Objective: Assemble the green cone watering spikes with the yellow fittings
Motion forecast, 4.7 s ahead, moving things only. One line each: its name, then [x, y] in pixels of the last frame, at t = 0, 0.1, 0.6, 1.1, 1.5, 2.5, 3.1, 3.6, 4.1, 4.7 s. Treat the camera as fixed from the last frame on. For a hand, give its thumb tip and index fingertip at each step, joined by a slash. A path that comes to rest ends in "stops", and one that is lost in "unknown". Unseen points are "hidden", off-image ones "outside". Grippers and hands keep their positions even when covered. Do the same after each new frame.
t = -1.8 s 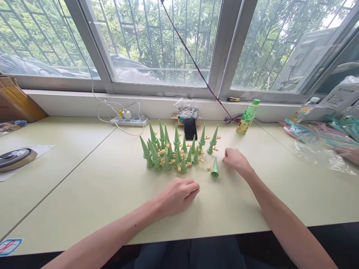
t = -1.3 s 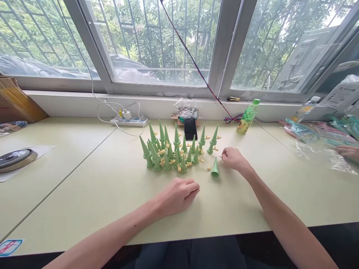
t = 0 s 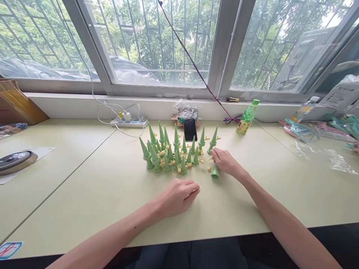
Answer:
green cone watering spike: [215, 171] [215, 171] [199, 178] [200, 178] [199, 179] [188, 164] stops
yellow T-shaped valve fitting: [211, 157] [211, 157] [203, 165] [203, 165] [201, 166] [196, 166] stops
left hand: [197, 190]/[194, 198] [197, 189]/[195, 196] [198, 178]/[197, 181] [200, 182]/[204, 177] [201, 185]/[205, 185] [195, 174]/[188, 171] [195, 174]/[189, 172] [196, 178]/[186, 175] stops
right hand: [212, 151]/[217, 159] [212, 150]/[217, 158] [207, 157]/[203, 166] [207, 158]/[204, 165] [207, 159]/[206, 167] [201, 165]/[199, 167] [199, 167]/[197, 168] [199, 166]/[196, 167] [199, 167]/[196, 169] [198, 166]/[196, 171]

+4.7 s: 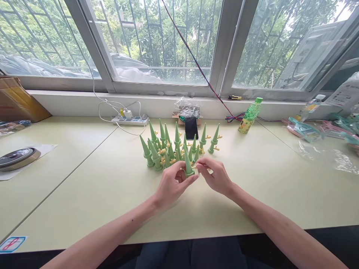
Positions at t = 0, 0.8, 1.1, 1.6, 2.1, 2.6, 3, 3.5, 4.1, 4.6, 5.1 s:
green cone watering spike: [188, 165] [190, 170] [190, 170] [192, 175] [185, 165] [185, 166] [185, 167] [187, 171] [190, 169] [192, 175] [189, 169]
left hand: [197, 176]/[189, 174] [195, 176]/[192, 174] [193, 174]/[196, 173] [191, 177]/[195, 175] [192, 170]/[192, 173] [193, 171]/[191, 172] [191, 172]/[191, 176] [191, 173]/[193, 170] [188, 164]/[191, 163] [191, 169]/[188, 168] [188, 174]/[189, 175]
right hand: [198, 165]/[197, 169] [197, 165]/[200, 174] [197, 165]/[197, 170] [195, 167]/[197, 170] [195, 169]/[193, 166] [196, 167]/[197, 173] [195, 168]/[205, 175] [195, 166]/[202, 175] [201, 164]/[204, 173] [197, 166]/[201, 174] [196, 167]/[201, 176]

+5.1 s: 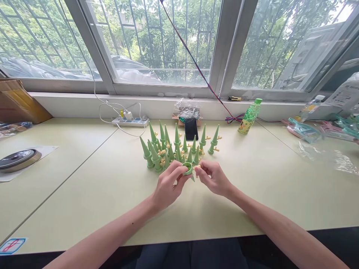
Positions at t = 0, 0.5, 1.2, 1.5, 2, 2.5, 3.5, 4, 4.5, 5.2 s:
green cone watering spike: [189, 170] [191, 168] [189, 170] [189, 172] [190, 169] [188, 169] [191, 169] [194, 177] [189, 171] [190, 168]
left hand: [188, 175]/[189, 176] [190, 174]/[189, 168] [186, 162]/[197, 186] [187, 164]/[195, 184] [191, 171]/[195, 175] [193, 174]/[192, 177] [189, 165]/[197, 185] [194, 173]/[192, 184] [190, 174]/[187, 180] [186, 161]/[196, 181]

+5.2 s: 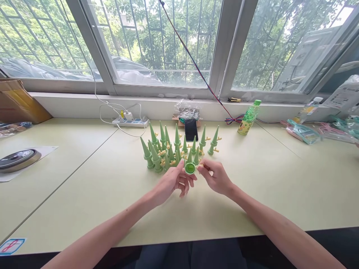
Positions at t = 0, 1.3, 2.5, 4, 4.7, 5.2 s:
left hand: [186, 161]/[196, 181] [192, 174]/[193, 170] [194, 177]/[191, 177] [186, 161]/[195, 186] [191, 173]/[192, 180] [195, 178]/[193, 177]

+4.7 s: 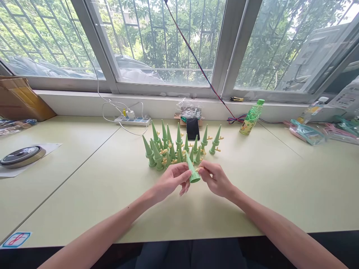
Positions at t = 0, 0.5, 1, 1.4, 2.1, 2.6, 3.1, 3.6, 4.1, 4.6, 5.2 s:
green cone watering spike: [192, 170] [191, 169] [191, 171] [192, 168] [192, 172] [195, 176] [195, 173] [194, 173] [194, 178] [194, 186] [193, 185]
yellow T-shaped valve fitting: [199, 169] [199, 168] [199, 169] [200, 167] [199, 167] [198, 167] [198, 166] [198, 165] [199, 172] [198, 182] [198, 179]
left hand: [193, 171]/[193, 178] [197, 177]/[195, 176] [194, 175]/[196, 177] [192, 173]/[195, 166] [193, 167]/[193, 165] [196, 175]/[194, 165] [195, 176]/[193, 165] [195, 175]/[193, 164] [197, 175]/[194, 167] [197, 180]/[196, 171] [195, 177]/[196, 171]
right hand: [199, 168]/[207, 177] [199, 167]/[209, 176] [198, 168]/[207, 177] [200, 165]/[205, 176] [199, 166]/[205, 176] [199, 165]/[203, 176] [198, 165]/[204, 177] [198, 164]/[203, 177] [212, 149]/[210, 160] [210, 151]/[213, 159] [208, 163]/[209, 163]

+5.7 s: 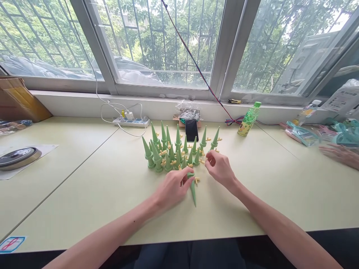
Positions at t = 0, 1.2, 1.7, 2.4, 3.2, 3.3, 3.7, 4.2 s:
green cone watering spike: [192, 188] [192, 188] [192, 187] [192, 187] [194, 186] [194, 183] [189, 174] [186, 172]
yellow T-shaped valve fitting: [197, 181] [196, 180] [195, 181] [197, 181] [199, 177] [199, 176] [192, 168] [190, 165]
small yellow screw plug: [205, 161] [194, 169] [192, 167] [197, 161] [197, 161] [197, 160] [201, 158] [197, 163]
left hand: [194, 177]/[194, 176] [195, 174]/[196, 177] [193, 170]/[192, 174] [193, 177]/[193, 169] [196, 181]/[193, 175] [196, 180]/[192, 173] [191, 170]/[186, 164] [187, 169]/[185, 160]
right hand: [207, 162]/[206, 162] [197, 169]/[196, 170] [196, 169]/[194, 168] [200, 162]/[198, 165] [199, 162]/[198, 162] [200, 162]/[198, 162] [203, 161]/[202, 160] [200, 164]/[199, 164]

